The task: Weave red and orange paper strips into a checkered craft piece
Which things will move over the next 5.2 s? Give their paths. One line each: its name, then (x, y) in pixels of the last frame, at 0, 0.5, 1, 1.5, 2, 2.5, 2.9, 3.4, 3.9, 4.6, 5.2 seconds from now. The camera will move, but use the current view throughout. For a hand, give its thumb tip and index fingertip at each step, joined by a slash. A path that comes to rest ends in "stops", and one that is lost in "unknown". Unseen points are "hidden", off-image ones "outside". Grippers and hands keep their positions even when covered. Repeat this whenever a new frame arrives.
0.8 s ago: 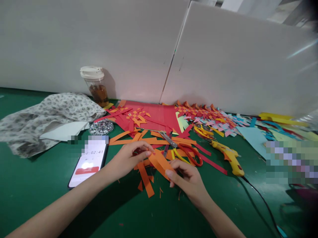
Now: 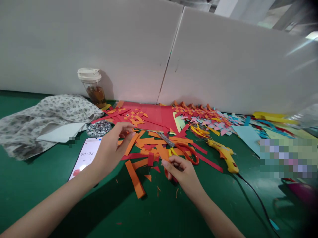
folded orange paper strip: (163, 154) (162, 156) (155, 168) (164, 166) (166, 165) (169, 168) (159, 164) (157, 165) (168, 169) (168, 157) (161, 164)
left hand: (134, 134)/(135, 130) (145, 152)/(147, 140) (156, 163)/(146, 167) (154, 163)/(154, 156) (153, 160)/(147, 158) (154, 163)/(146, 159) (156, 165)/(150, 160) (153, 166)/(148, 160) (151, 158)/(144, 157) (148, 156)/(150, 150) (152, 159)/(151, 158)
right hand: (163, 161)/(169, 170) (162, 164)/(166, 174) (158, 168)/(158, 167) (170, 158)/(170, 161) (165, 163)/(165, 164) (166, 165)/(167, 165) (162, 166)/(162, 170) (161, 165)/(160, 170) (165, 171)/(159, 163) (174, 162)/(165, 163) (164, 173)/(166, 185)

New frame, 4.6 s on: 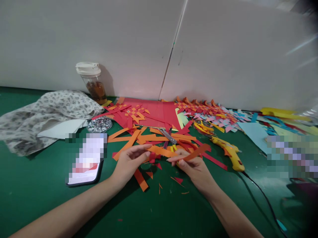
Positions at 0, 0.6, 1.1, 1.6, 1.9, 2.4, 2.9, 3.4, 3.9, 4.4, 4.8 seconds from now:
folded orange paper strip: (170, 154) (163, 161) (163, 162) (162, 161) stops
left hand: (150, 153)/(151, 147) (153, 157)/(152, 155) (151, 154)/(149, 152) (152, 155)/(149, 154) (157, 161)/(150, 154) (155, 160)/(150, 154) (155, 158)/(151, 154) (155, 159)/(150, 153) (156, 161)/(151, 154) (156, 162)/(152, 155) (156, 161)/(153, 157)
right hand: (176, 160)/(167, 161) (165, 170)/(167, 183) (164, 170)/(170, 180) (166, 164)/(168, 175) (166, 165)/(168, 174) (166, 162)/(166, 161) (166, 162)/(168, 164) stops

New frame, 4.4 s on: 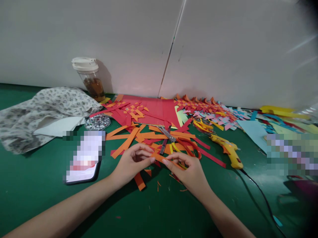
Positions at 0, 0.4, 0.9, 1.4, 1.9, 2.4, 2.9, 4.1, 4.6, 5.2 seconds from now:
folded orange paper strip: (159, 157) (159, 158) (159, 158) (159, 149) (159, 149) (158, 156) (151, 160) (155, 159) (154, 158) (152, 152)
left hand: (154, 160)/(151, 153) (154, 159)/(152, 155) (154, 159)/(152, 156) (146, 147)/(144, 149) (145, 146)/(143, 147) (153, 158)/(152, 156) (154, 162)/(155, 147) (149, 148)/(147, 151) (148, 147)/(147, 152) (141, 142)/(141, 143)
right hand: (166, 160)/(167, 162) (166, 161)/(167, 162) (165, 161)/(167, 162) (175, 152)/(174, 152) (174, 151)/(176, 154) (167, 161)/(165, 161) (163, 164)/(168, 163) (159, 166)/(162, 161) (159, 167)/(161, 164) (162, 164)/(162, 159)

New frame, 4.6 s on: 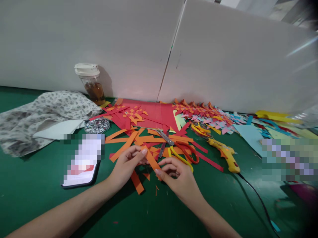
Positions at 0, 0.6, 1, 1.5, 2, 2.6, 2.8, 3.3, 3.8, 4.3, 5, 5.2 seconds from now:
folded orange paper strip: (152, 161) (150, 156) (165, 156) (169, 155) (167, 158) (145, 136) (149, 138) (165, 160) (166, 160) (139, 139) (133, 144) (133, 144)
left hand: (146, 150)/(145, 156) (139, 146)/(140, 146) (150, 157)/(148, 162) (154, 164)/(153, 167) (156, 169)/(155, 173) (145, 149)/(143, 152) (147, 153)/(146, 154) (156, 169)/(156, 173) (157, 169)/(156, 173) (136, 143)/(136, 140) (163, 211)/(171, 209) (162, 204)/(165, 201)
right hand: (157, 170)/(159, 168) (160, 167)/(160, 162) (182, 152)/(186, 151) (166, 161)/(169, 154) (164, 164)/(168, 157) (164, 161)/(164, 162) (162, 163)/(163, 165) (167, 159)/(170, 168) (173, 153)/(172, 163) (170, 156)/(166, 151) (170, 157)/(165, 150) (166, 159)/(164, 154)

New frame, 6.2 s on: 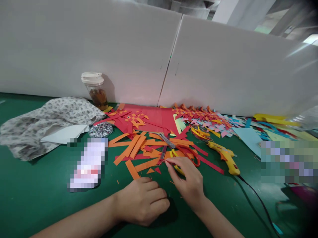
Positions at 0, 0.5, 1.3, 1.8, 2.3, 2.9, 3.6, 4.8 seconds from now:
red paper strips: (141, 157) (141, 157) (141, 157) (141, 157) (146, 155) (165, 161) (170, 177) (172, 156)
left hand: (164, 205)/(166, 204) (137, 154)/(134, 157) (135, 158)/(136, 163) (137, 159)/(135, 159) (134, 155)/(139, 156) (155, 163)/(152, 161) (159, 193)/(164, 182) (162, 176)/(158, 183)
right hand: (171, 165)/(167, 162) (160, 185)/(163, 187) (160, 179)/(166, 187) (162, 175)/(168, 185) (161, 178)/(168, 187) (169, 172)/(179, 156) (183, 163)/(180, 160) (167, 163)/(171, 167)

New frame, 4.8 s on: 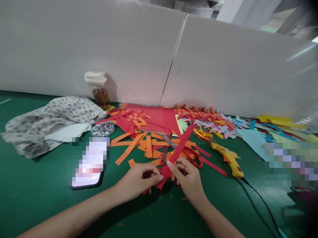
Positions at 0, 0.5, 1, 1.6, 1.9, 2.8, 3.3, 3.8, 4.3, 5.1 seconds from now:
red paper strips: (175, 157) (172, 159) (166, 162) (161, 166) (163, 169) (157, 171) (159, 173) (157, 164) (156, 161) (156, 160)
left hand: (163, 176)/(159, 184) (163, 182)/(161, 184) (160, 179)/(159, 169) (159, 167)/(158, 171) (159, 169)/(155, 168) (158, 166)/(150, 164) (161, 178)/(160, 174) (154, 158)/(153, 163) (154, 157)/(152, 160) (157, 160)/(153, 159)
right hand: (169, 163)/(172, 168) (194, 163)/(176, 154) (172, 171)/(165, 158) (164, 174)/(164, 164) (166, 170)/(171, 177) (158, 177)/(161, 178) (161, 173)/(166, 172) (164, 170)/(167, 164) (163, 170)/(167, 161) (166, 168)/(171, 160)

